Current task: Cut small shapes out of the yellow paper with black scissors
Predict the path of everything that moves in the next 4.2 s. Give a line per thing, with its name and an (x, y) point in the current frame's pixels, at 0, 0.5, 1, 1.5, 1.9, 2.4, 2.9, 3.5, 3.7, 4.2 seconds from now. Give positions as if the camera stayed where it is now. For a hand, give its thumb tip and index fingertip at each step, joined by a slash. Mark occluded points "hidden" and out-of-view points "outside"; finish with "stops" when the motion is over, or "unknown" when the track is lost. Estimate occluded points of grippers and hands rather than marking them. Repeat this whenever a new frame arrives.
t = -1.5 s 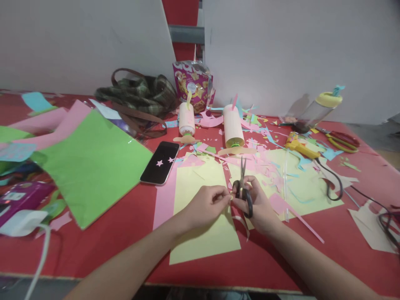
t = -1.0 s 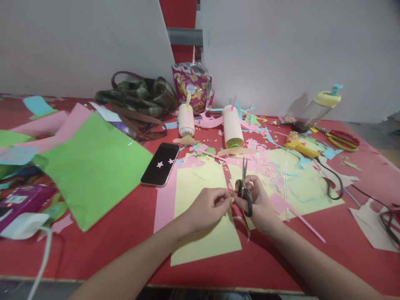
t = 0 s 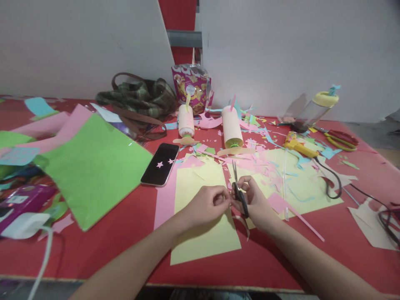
black scissors: (238, 191) (242, 188) (235, 195) (230, 200) (229, 201) (228, 201) (228, 201) (229, 202) (238, 192) (243, 190)
tiny yellow paper cutout: (231, 200) (230, 193) (223, 184) (219, 181) (219, 181) (220, 183) (220, 183) (220, 183) (222, 186) (230, 194)
left hand: (230, 201)/(230, 207) (231, 194)/(229, 201) (222, 184)/(221, 190) (218, 181)/(216, 188) (217, 183)/(214, 190) (218, 185)/(215, 193) (219, 185)/(215, 194) (219, 184)/(215, 192) (221, 186)/(219, 194) (230, 199)/(226, 204)
right hand: (231, 205)/(241, 187) (233, 197)/(245, 184) (236, 201)/(237, 194) (232, 208)/(233, 200) (230, 208)/(232, 201) (229, 209)/(231, 202) (229, 209)/(230, 202) (228, 207)/(232, 203) (234, 198)/(242, 194) (232, 199)/(246, 187)

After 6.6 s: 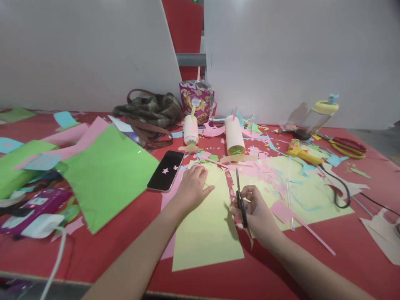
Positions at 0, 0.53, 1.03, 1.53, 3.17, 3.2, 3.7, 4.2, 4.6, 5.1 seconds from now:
black scissors: (240, 199) (240, 200) (240, 199) (249, 192) (242, 196) (242, 196) (241, 196) (240, 196) (245, 192) (249, 189)
yellow paper scrap with a hole: (211, 177) (211, 172) (211, 169) (227, 176) (226, 186) (226, 186) (226, 187) (226, 188) (231, 186) (236, 187)
left hand: (213, 186)/(210, 175) (204, 181)/(208, 182) (200, 177)/(207, 176) (214, 184)/(220, 184) (225, 200)/(230, 195) (226, 201)/(230, 195) unknown
right hand: (231, 209)/(244, 198) (232, 208)/(243, 199) (230, 207)/(245, 197) (239, 195)/(253, 192) (234, 202)/(246, 198) unknown

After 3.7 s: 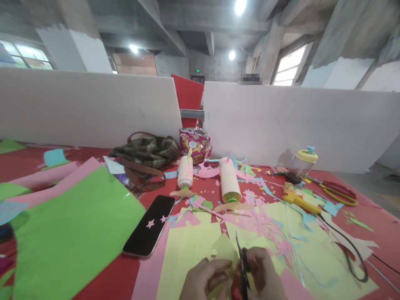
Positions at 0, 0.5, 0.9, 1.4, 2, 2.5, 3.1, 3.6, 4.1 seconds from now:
black scissors: (242, 264) (241, 264) (246, 259) (251, 254) (248, 252) (248, 251) (251, 253) (249, 261) (246, 265)
yellow paper scrap with a hole: (224, 251) (223, 253) (229, 251) (235, 253) (235, 253) (234, 250) (237, 259) (232, 262) (228, 264)

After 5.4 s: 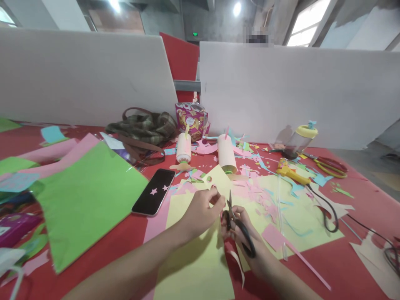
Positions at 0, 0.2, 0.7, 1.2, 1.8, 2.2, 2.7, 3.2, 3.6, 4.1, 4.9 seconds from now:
left hand: (224, 197)/(220, 211) (225, 198)/(221, 212) (225, 199)/(222, 214) (225, 199)/(222, 214) (225, 200)/(221, 215) (225, 201)/(223, 215) (226, 201)/(223, 216) stops

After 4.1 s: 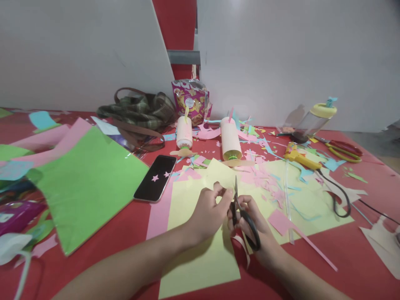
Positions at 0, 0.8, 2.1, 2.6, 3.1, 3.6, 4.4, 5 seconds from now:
black scissors: (239, 209) (241, 211) (236, 217) (234, 218) (231, 219) (228, 226) (244, 206) (244, 209)
yellow paper scrap with a hole: (220, 174) (225, 172) (225, 174) (224, 178) (221, 183) (218, 198) (221, 221) (221, 221)
small yellow paper cutout: hidden hidden hidden hidden hidden hidden (225, 204) (231, 217)
left hand: (231, 191)/(228, 207) (233, 191)/(230, 206) (224, 195)/(219, 205) (219, 198)/(212, 205) (213, 201)/(206, 204) (205, 207)/(196, 205) (219, 213)/(212, 217) (224, 222)/(219, 227)
right hand: (241, 219)/(239, 210) (246, 222)/(241, 211) (240, 228)/(239, 216) (238, 232)/(238, 220) (236, 234)/(237, 227) (228, 241)/(236, 231) (236, 216)/(246, 208) (230, 222)/(245, 209)

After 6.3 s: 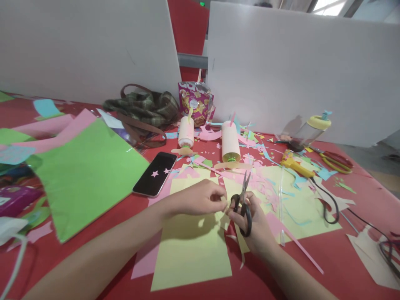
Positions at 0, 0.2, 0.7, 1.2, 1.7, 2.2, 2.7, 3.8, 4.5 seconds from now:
black scissors: (242, 204) (235, 206) (235, 210) stops
small yellow paper cutout: (226, 207) (222, 178) (228, 186) (228, 186) (228, 187) (228, 186) (228, 188) stops
left hand: (225, 204)/(219, 211) (224, 181)/(221, 191) (227, 187)/(223, 197) (228, 189)/(225, 198) (228, 189)/(225, 199) (227, 189)/(225, 202) (228, 189)/(222, 201) (229, 194)/(226, 205) (229, 192)/(225, 205)
right hand: (230, 212)/(243, 205) (234, 213)/(237, 208) (240, 226)/(234, 210) (239, 218)/(234, 211) (239, 219)/(233, 211) (239, 218)/(234, 211) (238, 219)/(234, 211) (237, 219)/(232, 214) (237, 221)/(234, 215)

